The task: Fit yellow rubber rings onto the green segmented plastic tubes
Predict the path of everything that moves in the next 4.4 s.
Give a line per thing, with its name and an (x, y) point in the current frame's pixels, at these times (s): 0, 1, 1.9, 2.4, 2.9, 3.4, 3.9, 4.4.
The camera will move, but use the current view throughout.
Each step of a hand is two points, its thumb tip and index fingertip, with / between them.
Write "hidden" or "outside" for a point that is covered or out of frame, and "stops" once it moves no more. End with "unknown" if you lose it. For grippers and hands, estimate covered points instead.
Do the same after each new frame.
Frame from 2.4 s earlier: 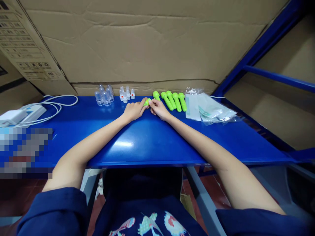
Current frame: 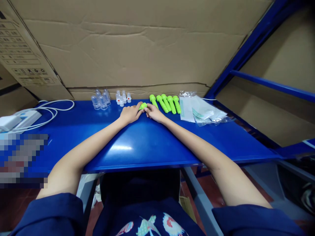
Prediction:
green segmented plastic tube: (142, 107) (142, 107) (142, 107) (140, 107) (134, 109) (136, 110) (140, 107) (137, 116)
left hand: (143, 110)/(141, 103) (143, 111)/(142, 103) (140, 111)/(139, 104) (140, 110)/(138, 104) (139, 105)/(138, 106) (141, 108)/(139, 112) (140, 107)/(138, 108) (142, 114)/(137, 107)
right hand: (141, 107)/(144, 110) (144, 110)/(144, 109) (143, 110)/(144, 109) (141, 111)/(142, 107) (140, 109)/(141, 102) (141, 106)/(144, 107) (141, 105)/(144, 107) (144, 107)/(139, 101)

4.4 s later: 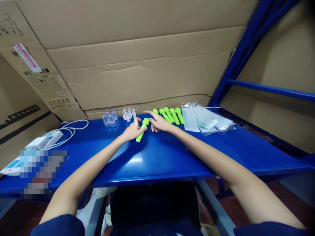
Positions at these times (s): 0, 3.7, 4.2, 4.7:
green segmented plastic tube: (142, 130) (206, 168) (208, 153) (171, 108)
right hand: (148, 120)/(143, 116) (189, 163)/(191, 156) (211, 149)/(204, 148) (167, 110)/(166, 100)

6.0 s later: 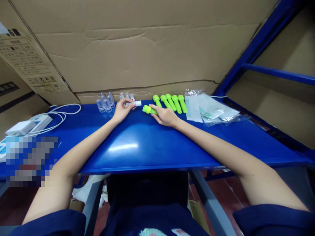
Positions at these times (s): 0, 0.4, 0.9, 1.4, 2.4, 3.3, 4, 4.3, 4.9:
green segmented plastic tube: (152, 111) (152, 110) (149, 113) (147, 115) (149, 118) (154, 130) (155, 127) (155, 122) (146, 109)
small white bottle with clear cap: (136, 104) (138, 106) (137, 111) (137, 113) (137, 116) (141, 115) (148, 111) (149, 109) (144, 98)
left hand: (136, 104)/(132, 102) (138, 106)/(138, 103) (143, 115)/(140, 108) (144, 117)/(144, 111) (145, 121)/(144, 116) (144, 119)/(143, 117) (142, 108)/(141, 108) (141, 108)/(142, 108) (142, 107)/(142, 111)
right hand: (151, 114)/(149, 105) (153, 114)/(149, 106) (152, 116)/(148, 110) (151, 117)/(146, 112) (149, 122)/(141, 116) (144, 123)/(143, 116) (149, 119)/(149, 115) (149, 114)/(149, 111) (143, 102)/(143, 98)

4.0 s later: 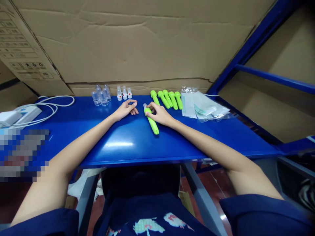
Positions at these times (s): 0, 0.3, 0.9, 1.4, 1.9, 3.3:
green segmented plastic tube: (152, 122) (151, 117) (142, 104) stops
small white bottle with clear cap: (145, 106) (146, 104) (141, 93) stops
left hand: (138, 103)/(138, 102) (138, 102)/(138, 103) (139, 102)/(139, 105) (139, 102)/(139, 107) stops
right hand: (146, 114)/(146, 110) (145, 110)/(146, 106) (140, 97)/(140, 93) (141, 97)/(141, 93) (140, 97)/(142, 92) (149, 97)/(151, 91)

